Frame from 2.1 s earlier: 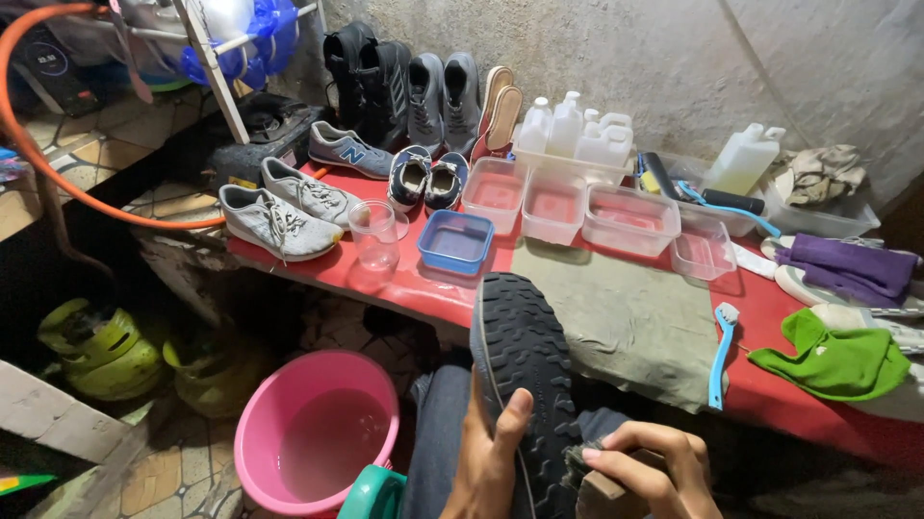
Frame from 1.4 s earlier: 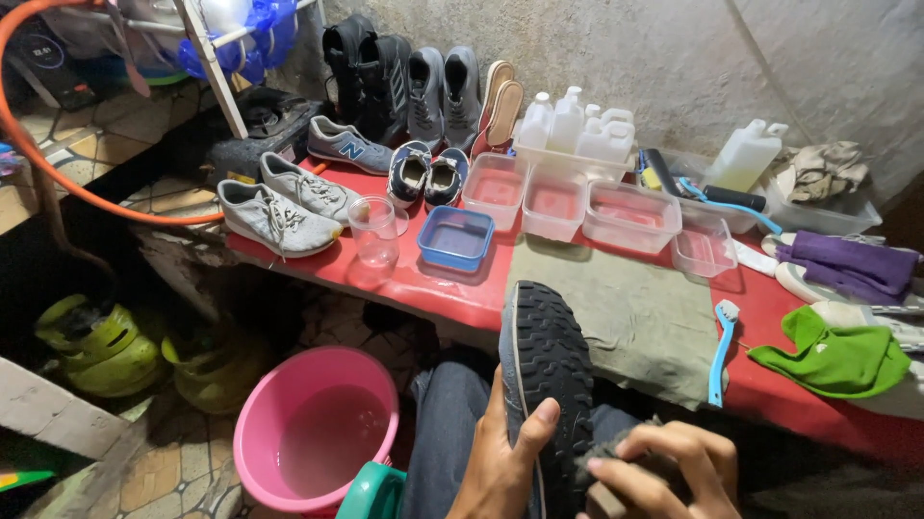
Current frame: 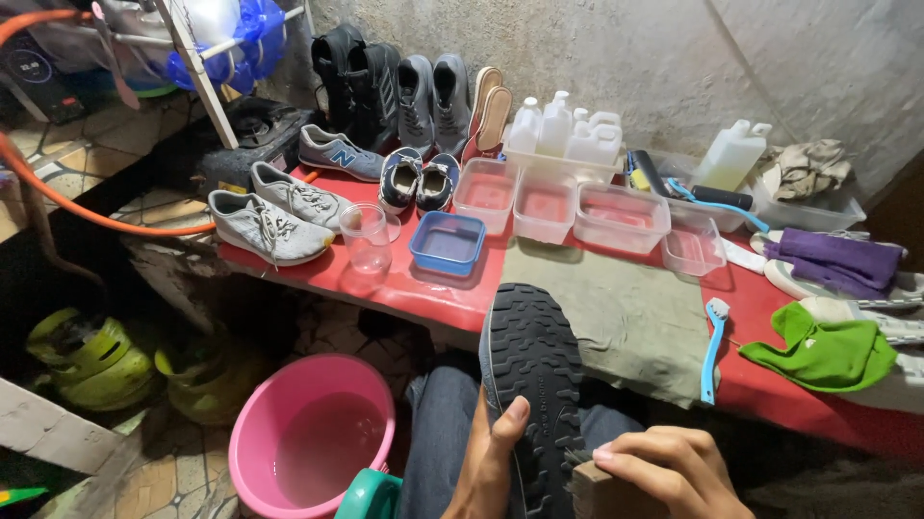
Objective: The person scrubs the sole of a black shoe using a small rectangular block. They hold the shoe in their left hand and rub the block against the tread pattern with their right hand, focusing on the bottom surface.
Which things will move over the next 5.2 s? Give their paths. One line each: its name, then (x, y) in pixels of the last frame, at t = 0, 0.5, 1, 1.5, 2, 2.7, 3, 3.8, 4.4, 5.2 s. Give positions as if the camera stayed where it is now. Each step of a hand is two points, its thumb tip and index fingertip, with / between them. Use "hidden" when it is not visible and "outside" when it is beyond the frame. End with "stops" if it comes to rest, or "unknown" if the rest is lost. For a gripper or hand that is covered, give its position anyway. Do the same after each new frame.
grey-blue sneaker with black treaded sole: (537, 412) (520, 403) (521, 402) (500, 395) (496, 400) (483, 385) (483, 387) (500, 392) (523, 399) (551, 421)
small rectangular wooden block brush: (609, 490) (616, 468) (596, 448) (572, 507) (593, 472) hidden hidden (614, 492) (622, 497) (631, 502)
left hand: (518, 400)/(526, 355) (511, 400)/(500, 349) (515, 403)/(503, 353) (477, 371)/(468, 328) (477, 377)/(468, 337) (458, 366)/(453, 328) (456, 373)/(459, 343) (468, 376)/(486, 350) (505, 399)/(511, 357) (530, 398)/(553, 366)
right hand: (630, 518)/(597, 457) (598, 497)/(598, 438) (580, 486)/(573, 439) outside/(536, 487) (574, 478)/(571, 448) (569, 501)/(552, 473) (565, 507)/(550, 473) (628, 509)/(607, 464) outside/(568, 494) outside/(615, 476)

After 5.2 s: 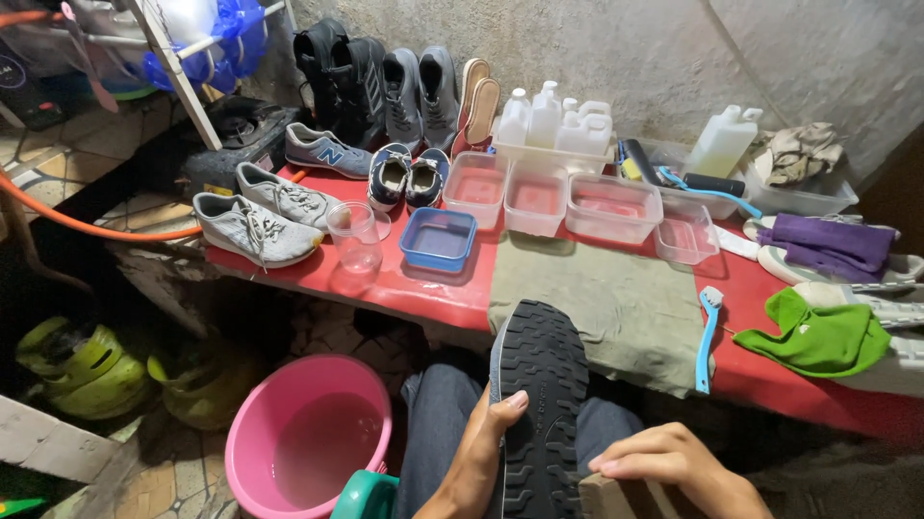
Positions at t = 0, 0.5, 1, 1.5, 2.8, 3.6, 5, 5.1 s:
grey-blue sneaker with black treaded sole: (543, 418) (542, 414) (547, 420) (554, 423) (478, 392) (492, 399) (493, 394) (506, 401)
small rectangular wooden block brush: (624, 499) (593, 502) (603, 497) (623, 487) (588, 481) (600, 479) (587, 487) (587, 479)
left hand: (520, 395)/(544, 362) (530, 396)/(543, 366) (536, 403)/(547, 368) (536, 405)/(563, 383) (477, 414)/(433, 356) (497, 441)/(452, 385) (491, 416)/(453, 358) (506, 426)/(464, 369)
right hand: outside/(608, 472) (636, 511)/(576, 491) (641, 518)/(583, 478) (634, 518)/(608, 460) outside/(583, 458) outside/(610, 455) (578, 516)/(573, 444) (570, 511)/(574, 434)

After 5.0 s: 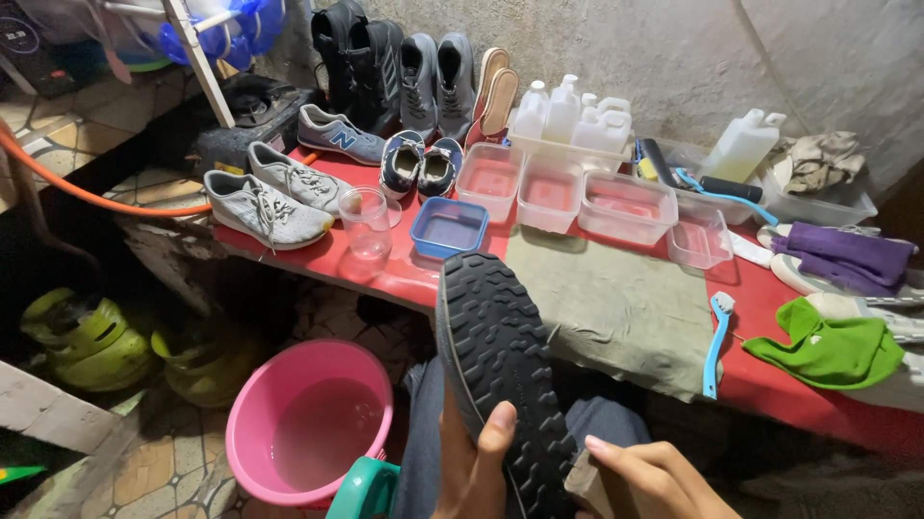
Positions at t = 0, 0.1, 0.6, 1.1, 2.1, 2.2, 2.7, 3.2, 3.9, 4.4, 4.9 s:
grey-blue sneaker with black treaded sole: (505, 389) (517, 397) (501, 391) (522, 404) (527, 399) (527, 398) (531, 409) (536, 405) (550, 406) (524, 392) (518, 398)
small rectangular wooden block brush: (599, 487) (599, 479) (590, 482) (598, 467) (622, 491) (599, 488) (597, 482) (588, 518) (583, 511) (585, 509) (643, 440)
left hand: (504, 411)/(465, 351) (517, 422)/(475, 363) (498, 395)/(472, 338) (528, 426)/(493, 369) (511, 411)/(503, 351) (521, 416)/(511, 355) (529, 419)/(508, 364) (518, 406)/(519, 362) (537, 401)/(539, 353) (516, 393)/(508, 351) (502, 400)/(486, 346)
right hand: (589, 516)/(587, 443) (580, 510)/(588, 433) (563, 496)/(566, 435) (564, 472)/(583, 424) outside/(622, 454) outside/(602, 447) (572, 484)/(578, 432) outside/(587, 502) outside/(571, 490) (590, 510)/(562, 479) (620, 452)/(611, 417)

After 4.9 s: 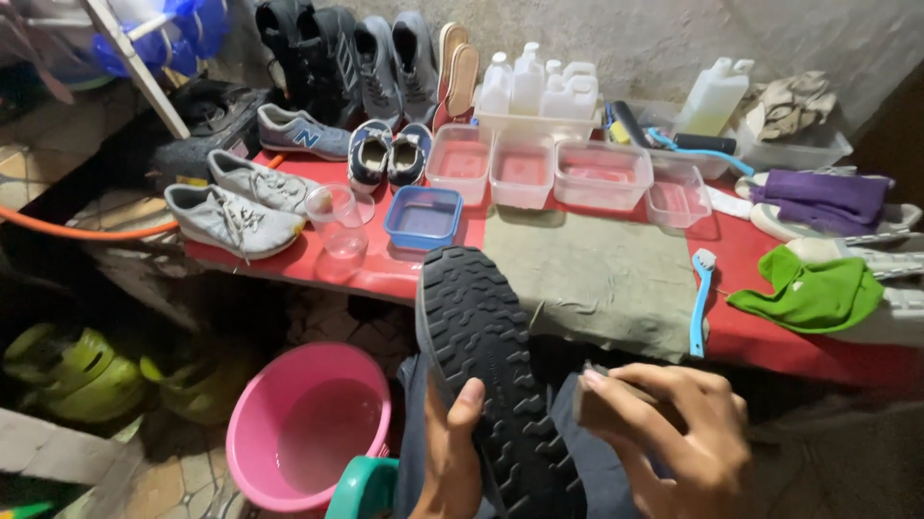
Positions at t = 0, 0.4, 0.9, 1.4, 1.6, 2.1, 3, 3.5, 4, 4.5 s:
grey-blue sneaker with black treaded sole: (494, 382) (469, 380) (531, 393) (535, 400) (536, 396) (555, 411) (550, 399) (546, 395) (558, 394) (549, 405)
small rectangular wooden block brush: (615, 411) (612, 463) (569, 481) (603, 441) (626, 399) (611, 440) (602, 424) (616, 422) (585, 471) (623, 423)
left hand: (476, 387)/(458, 333) (453, 391)/(429, 345) (490, 408)/(495, 358) (500, 400)/(517, 342) (497, 385)/(505, 338) (520, 384)/(549, 354) (504, 381)/(509, 376) (501, 380)/(510, 361) (527, 393)/(545, 342) (503, 379)/(512, 354)
right hand: (594, 425)/(580, 392) (606, 491)/(578, 419) (566, 467)/(558, 428) (597, 452)/(577, 409) (602, 425)/(596, 377) (600, 458)/(583, 411) (600, 444)/(585, 392) (596, 439)/(597, 389) (600, 499)/(555, 439) (619, 429)/(593, 407)

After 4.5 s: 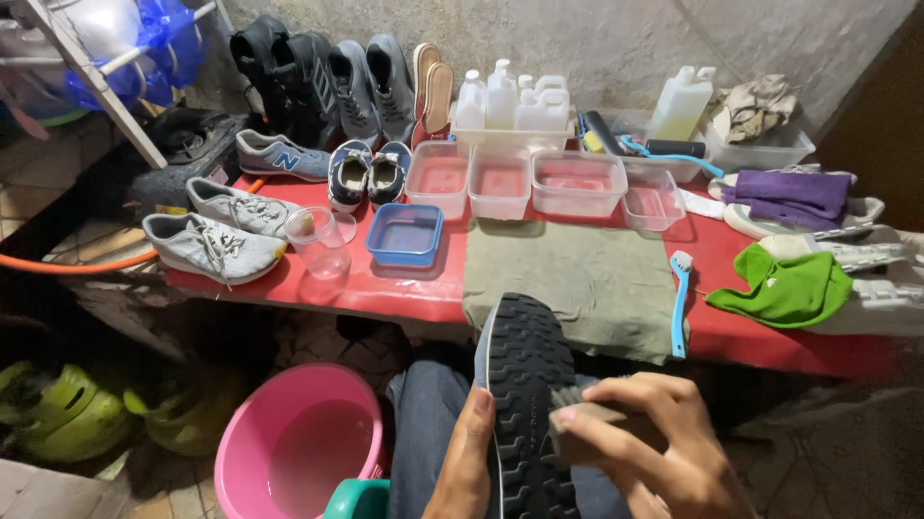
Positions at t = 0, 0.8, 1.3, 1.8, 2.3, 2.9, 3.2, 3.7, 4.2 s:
grey-blue sneaker with black treaded sole: (530, 415) (503, 404) (488, 402) (474, 401) (461, 400) (467, 398) (474, 399) (495, 399) (499, 408)
small rectangular wooden block brush: (595, 430) (554, 475) (580, 439) (569, 441) (536, 490) (547, 491) (581, 460) (565, 494) (544, 513)
left hand: (481, 392)/(493, 366) (470, 406)/(479, 352) unknown
right hand: (592, 436)/(565, 416) (585, 488)/(541, 434) (564, 448)/(551, 412) (585, 454)/(537, 425) (548, 478)/(518, 453) (569, 512)/(519, 468) (564, 486)/(554, 423) outside/(541, 458) outside/(528, 490)

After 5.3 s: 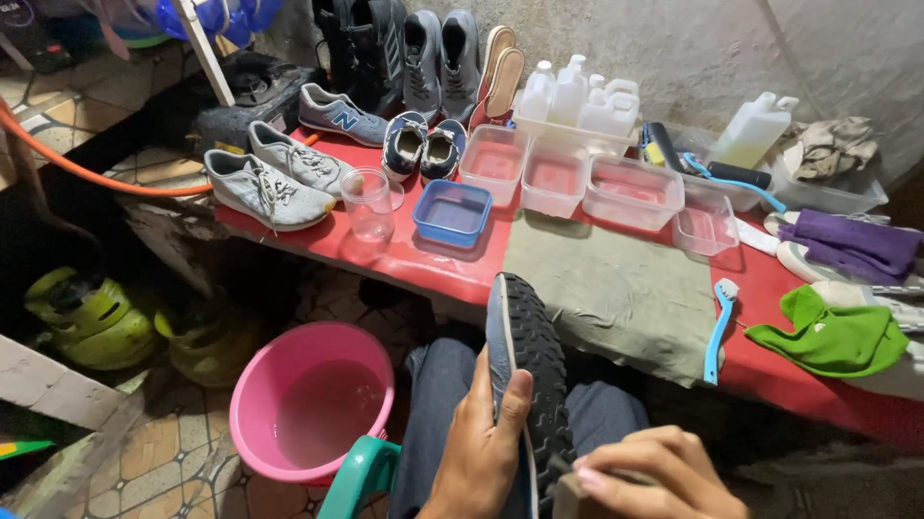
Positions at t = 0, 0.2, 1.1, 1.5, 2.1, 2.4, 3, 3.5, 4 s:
grey-blue sneaker with black treaded sole: (533, 395) (534, 397) (535, 396) (531, 392) (494, 382) (482, 377) (475, 382) (458, 377) (459, 386)
small rectangular wooden block brush: (589, 495) (616, 468) (657, 484) (652, 485) (601, 490) (570, 493) (608, 440) (578, 496) (641, 443)
left hand: (521, 378)/(513, 337) (519, 378)/(517, 340) (483, 368)/(526, 349) (476, 375)/(530, 355) (471, 367)/(452, 329) (458, 359)/(442, 322) (459, 364)/(431, 332) (430, 370)/(409, 332) (419, 359)/(427, 328)
right hand: (596, 517)/(574, 476) (607, 477)/(597, 440) (647, 508)/(656, 445) (704, 516)/(655, 449) (565, 518)/(534, 493) (585, 503)/(555, 461) (587, 458)/(580, 410) (608, 506)/(560, 460) (632, 461)/(603, 423)

